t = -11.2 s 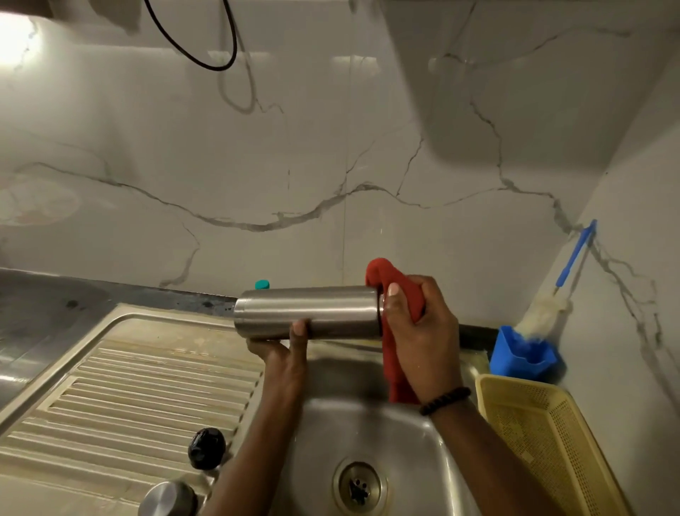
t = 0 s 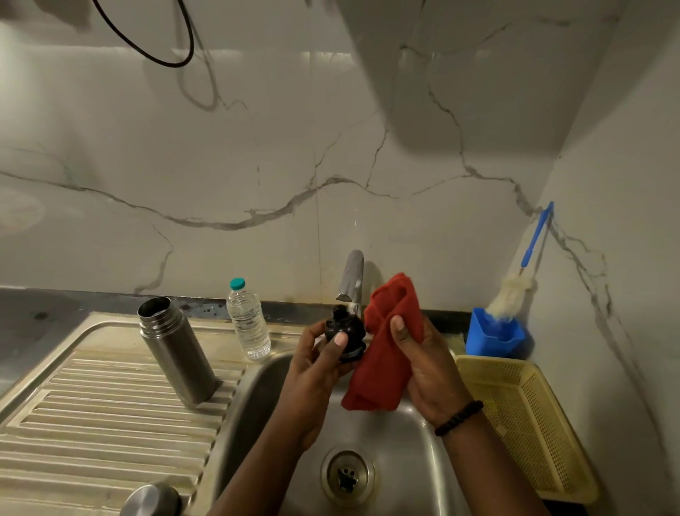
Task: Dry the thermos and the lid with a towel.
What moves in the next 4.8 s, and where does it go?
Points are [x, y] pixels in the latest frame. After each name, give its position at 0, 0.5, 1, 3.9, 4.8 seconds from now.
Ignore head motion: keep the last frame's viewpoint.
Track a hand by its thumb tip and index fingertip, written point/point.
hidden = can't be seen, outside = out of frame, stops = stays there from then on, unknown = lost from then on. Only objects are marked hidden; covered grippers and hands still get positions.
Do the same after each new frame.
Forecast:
red towel: [382, 346] [381, 362] [382, 366] [330, 415] [273, 444]
black thermos stopper: [345, 333] [346, 359] [349, 346] [244, 403] [177, 441]
left hand: [348, 338]/[343, 322] [370, 372]/[363, 330] [377, 367]/[361, 328] [264, 419]/[234, 395] [199, 440]/[163, 419]
right hand: [399, 310]/[388, 296] [360, 347]/[360, 323] [392, 328]/[377, 323] [370, 367]/[315, 370] [303, 386]/[262, 407]

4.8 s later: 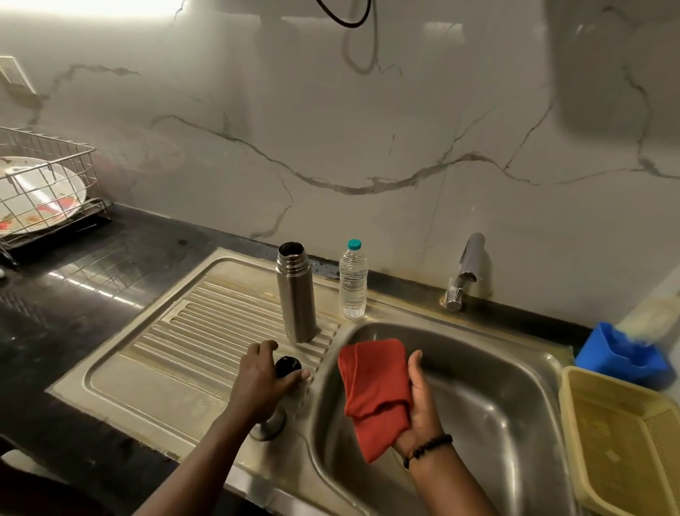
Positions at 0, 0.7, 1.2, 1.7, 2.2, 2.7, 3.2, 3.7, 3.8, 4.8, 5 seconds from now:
red towel: [375, 394] [377, 400] [436, 390] [475, 383] [516, 341] [489, 327] [497, 348] [487, 395] [487, 388] [486, 387] [504, 365]
steel cup lid: [268, 426] [313, 404] [417, 368] [475, 355] [465, 331] [475, 333] [505, 322] [496, 316] [496, 308] [490, 326] [470, 321]
left hand: [307, 372]/[277, 347] [330, 412]/[309, 391] [428, 386]/[406, 345] [473, 350]/[442, 355] [447, 327]/[460, 327] [459, 314]/[477, 314] [496, 340]/[516, 345] [499, 341]/[498, 346] [481, 321]/[485, 325] [502, 351]/[464, 304] [475, 324]/[462, 305]
right hand: [411, 351]/[367, 359] [402, 366]/[367, 369] [443, 355]/[421, 345] [511, 354]/[478, 333] [546, 335]/[527, 308] [486, 323]/[494, 294] [536, 313]/[487, 317] [521, 324]/[491, 350] [521, 323]/[487, 352] [514, 336]/[486, 325] [521, 331]/[530, 313]

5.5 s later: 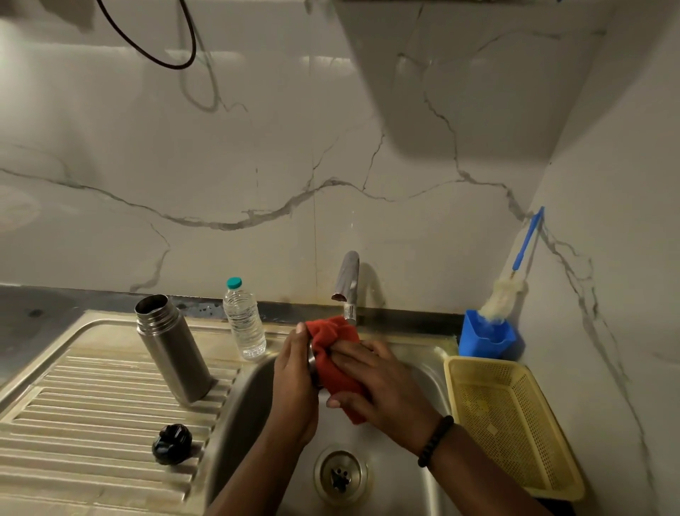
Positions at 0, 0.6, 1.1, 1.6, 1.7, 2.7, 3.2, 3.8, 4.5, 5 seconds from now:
red towel: [334, 362] [365, 410] [337, 382] [389, 413] [394, 419] [361, 426] [385, 438] [350, 453] [271, 482] [271, 451]
steel cup lid: [316, 362] [318, 369] [321, 350] [340, 380] [342, 393] [351, 365] [367, 398] [285, 417] outside outside
left hand: [300, 329]/[323, 326] [314, 337]/[327, 341] [312, 313]/[331, 349] [350, 395]/[349, 351] [351, 420]/[358, 363] [366, 390]/[353, 388] [378, 431]/[366, 420] [305, 438]/[286, 436] outside/[118, 503] [272, 456]/[268, 437]
right hand: [323, 397]/[319, 344] [333, 373]/[317, 383] [327, 386]/[310, 362] [361, 372]/[344, 369] [358, 389]/[351, 385] [387, 369]/[348, 374] [385, 376]/[353, 386] [385, 398]/[339, 404] [296, 411]/[254, 447] [278, 430]/[255, 438]

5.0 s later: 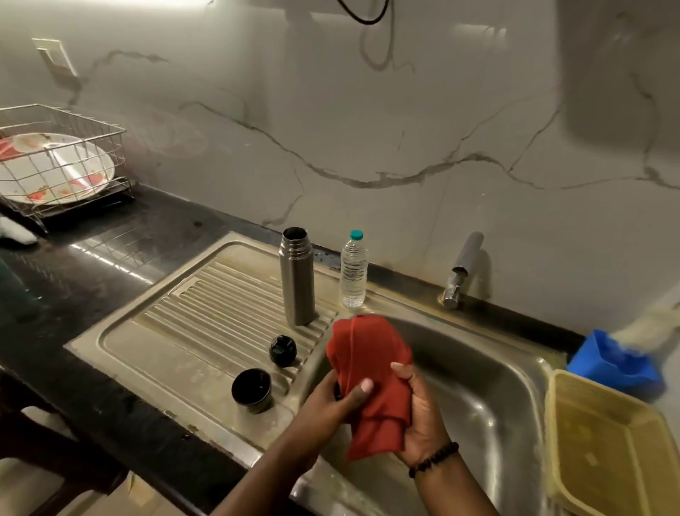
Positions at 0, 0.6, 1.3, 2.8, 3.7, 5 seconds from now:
red towel: [372, 381] [382, 394] [398, 361] [413, 343] [418, 383] [492, 399]
left hand: [375, 385]/[368, 371] [382, 366]/[393, 366] [392, 371]/[400, 346] [372, 351]/[367, 325] [398, 370]/[392, 325] [460, 364]/[442, 369]
right hand: [383, 367]/[360, 366] [368, 405]/[381, 362] [430, 342]/[421, 341] [456, 352]/[459, 321] [444, 383]/[442, 367] [536, 403]/[526, 383]

